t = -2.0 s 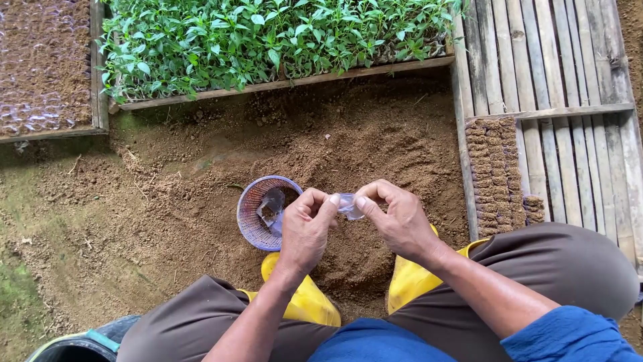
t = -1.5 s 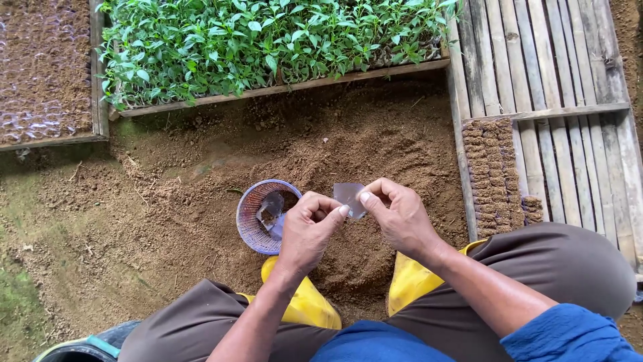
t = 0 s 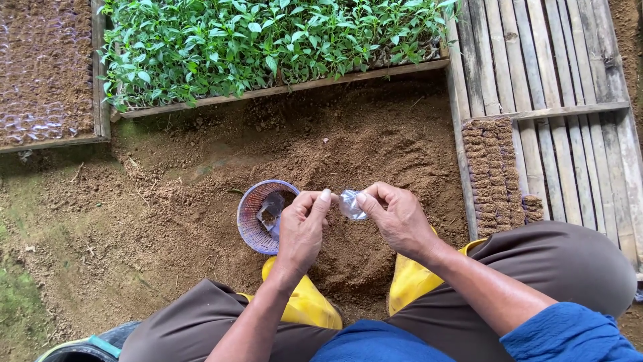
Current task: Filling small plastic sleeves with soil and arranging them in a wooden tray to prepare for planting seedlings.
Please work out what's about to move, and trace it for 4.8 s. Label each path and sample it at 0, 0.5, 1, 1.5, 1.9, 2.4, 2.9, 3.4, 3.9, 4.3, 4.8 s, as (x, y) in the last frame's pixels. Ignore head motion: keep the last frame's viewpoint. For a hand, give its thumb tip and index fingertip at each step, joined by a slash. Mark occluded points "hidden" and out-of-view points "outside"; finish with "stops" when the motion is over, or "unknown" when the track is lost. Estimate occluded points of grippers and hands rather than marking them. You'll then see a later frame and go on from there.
small clear plastic sleeve: (351, 204) (348, 205) (347, 206) (316, 191) (292, 184) (302, 194) (325, 207) (331, 212) (331, 212) (331, 210) (330, 204)
left hand: (327, 193)/(338, 203) (327, 195)/(340, 202) (334, 196)/(351, 197) (328, 203)/(315, 190) (307, 204)/(294, 186) (314, 219)/(308, 195) (333, 232)/(329, 213) (345, 238)/(340, 216) (342, 239)/(338, 216) (341, 237)/(337, 219) (339, 229)/(333, 210)
right hand: (356, 195)/(357, 208) (354, 198)/(356, 211) (353, 200)/(356, 210) (358, 188)/(355, 185) (338, 251)/(347, 232) (335, 223)/(336, 230) (348, 143)/(331, 167) (333, 153)/(333, 190) (331, 157)/(340, 197) (330, 168)/(341, 206) (351, 203)/(328, 185)

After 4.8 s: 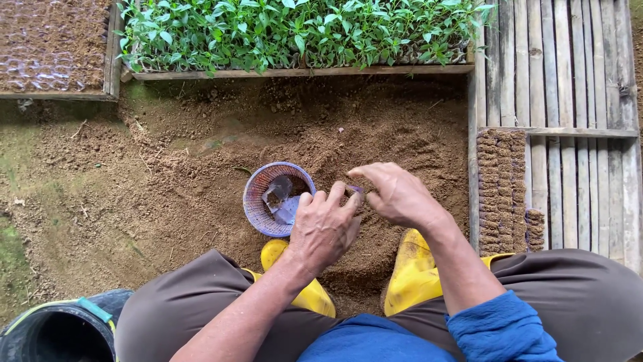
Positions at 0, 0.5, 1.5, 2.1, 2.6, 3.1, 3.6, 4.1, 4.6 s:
small clear plastic sleeve: (352, 191) (348, 181) (335, 185) (335, 188) (334, 183) (326, 182) (342, 195) (349, 204) (350, 205)
left hand: (358, 218)/(354, 198) (329, 197)/(338, 166) (348, 196)/(349, 170) (349, 198)/(351, 174) (345, 200)/(344, 172) (341, 199)/(338, 171) (356, 210)/(355, 184) (362, 217)/(363, 196) (365, 222)/(365, 200)
right hand: (374, 193)/(352, 172) (346, 192)/(342, 186) (361, 184)/(335, 177) (372, 185)/(324, 186) (355, 206)/(339, 200) (344, 249)/(340, 248) (395, 124)/(391, 154) (374, 137)/(376, 180) (367, 140)/(372, 185)

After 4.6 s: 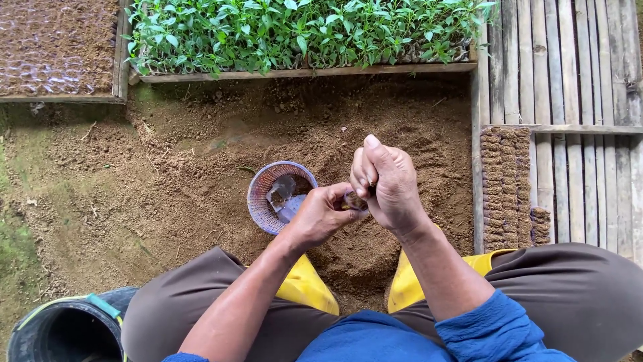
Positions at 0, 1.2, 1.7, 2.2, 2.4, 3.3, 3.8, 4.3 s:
small clear plastic sleeve: (353, 201) (346, 190) (335, 189) (334, 196) (331, 196) (331, 199) (335, 201) (337, 198)
left hand: (367, 218)/(368, 196) (359, 208)/(360, 183) (351, 208)/(354, 181) (349, 219)/(355, 197) (345, 216)/(350, 196) (347, 220)/(353, 199) (339, 220)/(346, 164) (338, 221)/(343, 156)
right hand: (368, 136)/(373, 180) (375, 165)/(331, 170) (359, 203)/(330, 186) (357, 218)/(326, 199) (355, 222)/(324, 200) (347, 224)/(320, 197) (339, 215)/(338, 190) (348, 197)/(348, 202)

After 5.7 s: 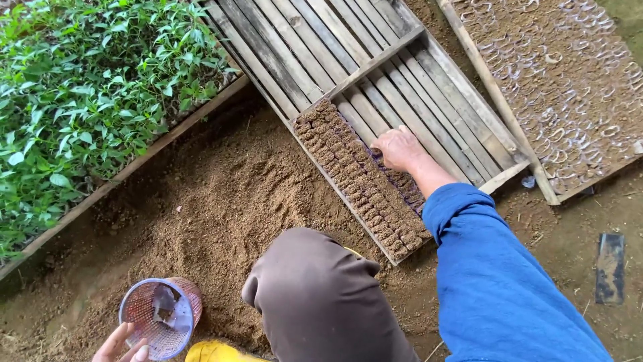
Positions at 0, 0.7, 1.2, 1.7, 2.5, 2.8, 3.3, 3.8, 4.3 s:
small clear plastic sleeve: hidden hidden hidden hidden hidden (168, 293) (105, 297) (128, 304) (133, 294)
right hand: (387, 150)/(370, 148) (396, 160)/(369, 152) (403, 165)/(406, 165) (401, 141)/(400, 135) (203, 255)/(175, 223) (203, 242)/(178, 210) (147, 283)/(131, 263) (121, 309)/(133, 306) (141, 284)/(152, 307)

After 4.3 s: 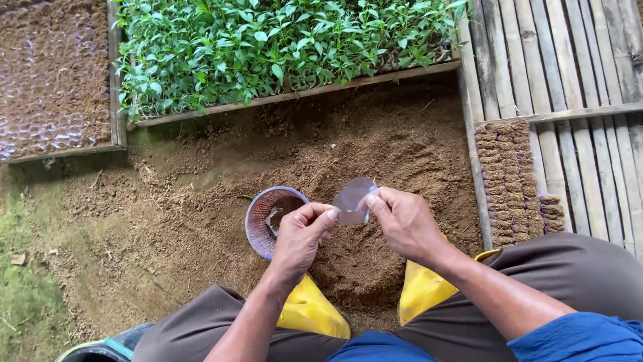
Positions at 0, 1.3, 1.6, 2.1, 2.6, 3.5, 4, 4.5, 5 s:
small clear plastic sleeve: (355, 200) (346, 217) (349, 222) (352, 229) (348, 214) (347, 210) (349, 210) (353, 203) (301, 189)
left hand: (338, 210)/(340, 210) (348, 214)/(348, 213) (351, 215)/(349, 213) (347, 210)/(353, 228) (312, 199)/(340, 227) (333, 211)/(340, 208) (336, 212)/(341, 214) (328, 212)/(338, 194) (304, 209)/(305, 189)
right hand: (372, 196)/(369, 219) (355, 220)/(354, 221) (353, 221)/(354, 225) (362, 209)/(359, 227) (358, 208)/(357, 213) (361, 208)/(361, 212) (365, 207)/(362, 213) (374, 202)/(367, 208) (365, 210)/(365, 193)

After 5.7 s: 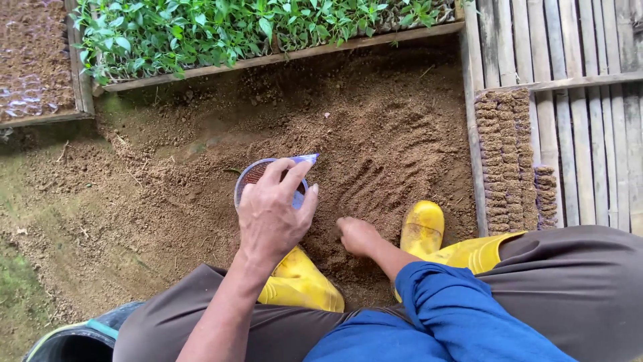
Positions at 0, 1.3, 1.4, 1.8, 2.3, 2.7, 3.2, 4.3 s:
small clear plastic sleeve: (304, 161) (334, 190) (334, 190) (336, 188) (332, 182) (327, 180) (328, 178) (314, 174)
left hand: (313, 184)/(313, 160) (340, 215)/(343, 196) (341, 216)/(344, 194) (343, 215)/(343, 196) (336, 209)/(337, 187) (334, 206)/(333, 186) (323, 200)/(328, 173) (336, 186)/(330, 167)
right hand: (340, 237)/(341, 233) (337, 138)/(342, 178) (336, 139)/(342, 179) (334, 142)/(332, 182) (330, 184)/(348, 187) (360, 167)/(338, 124) (333, 193)/(318, 186) (319, 182)/(307, 162)

